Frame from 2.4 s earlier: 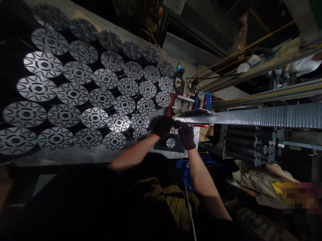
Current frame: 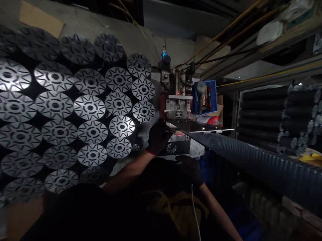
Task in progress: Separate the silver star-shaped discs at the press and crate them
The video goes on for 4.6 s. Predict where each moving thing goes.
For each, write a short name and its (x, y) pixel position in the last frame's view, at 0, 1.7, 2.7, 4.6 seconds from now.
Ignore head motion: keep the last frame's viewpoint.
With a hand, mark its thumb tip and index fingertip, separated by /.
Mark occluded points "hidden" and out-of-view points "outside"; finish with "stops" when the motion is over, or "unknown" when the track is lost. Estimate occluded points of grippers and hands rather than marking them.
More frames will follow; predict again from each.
left hand: (171, 131)/(170, 130) (182, 139)/(177, 129) (179, 138)/(176, 127) (194, 133)/(197, 130)
right hand: (179, 163)/(176, 161) (214, 131)/(206, 126) (200, 133)/(195, 136) (206, 136)/(203, 136)

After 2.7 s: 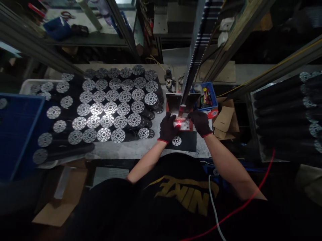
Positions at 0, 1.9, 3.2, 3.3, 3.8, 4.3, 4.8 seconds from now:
left hand: (178, 126)/(175, 116) (190, 120)/(194, 118) (196, 138)/(194, 136) (188, 143)/(189, 141) (166, 147)/(170, 142) (165, 145)/(169, 140) (164, 145)/(168, 141)
right hand: (190, 114)/(188, 119) (195, 116)/(193, 117) (194, 123)/(192, 120) (192, 122)/(190, 120) (192, 121)/(190, 119) (191, 122)/(190, 119) (190, 123)/(189, 121)

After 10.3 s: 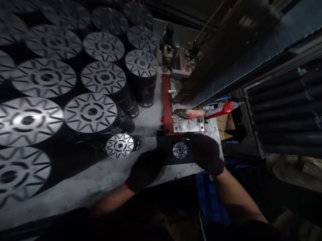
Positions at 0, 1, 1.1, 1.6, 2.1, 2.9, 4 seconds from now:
thin metal pick tool: (185, 139) hidden hidden hidden hidden hidden (209, 128)
left hand: (161, 164)/(163, 154) (162, 155)/(163, 150) (162, 155)/(163, 150) (160, 156)/(162, 151) (161, 156)/(162, 151) (159, 157)/(161, 154) (178, 114)/(173, 115)
right hand: (186, 142)/(180, 137) (183, 122)/(178, 110) (182, 121)/(178, 110) (183, 122)/(180, 113) (183, 124)/(183, 114) (181, 132)/(179, 118) (209, 150)/(211, 138)

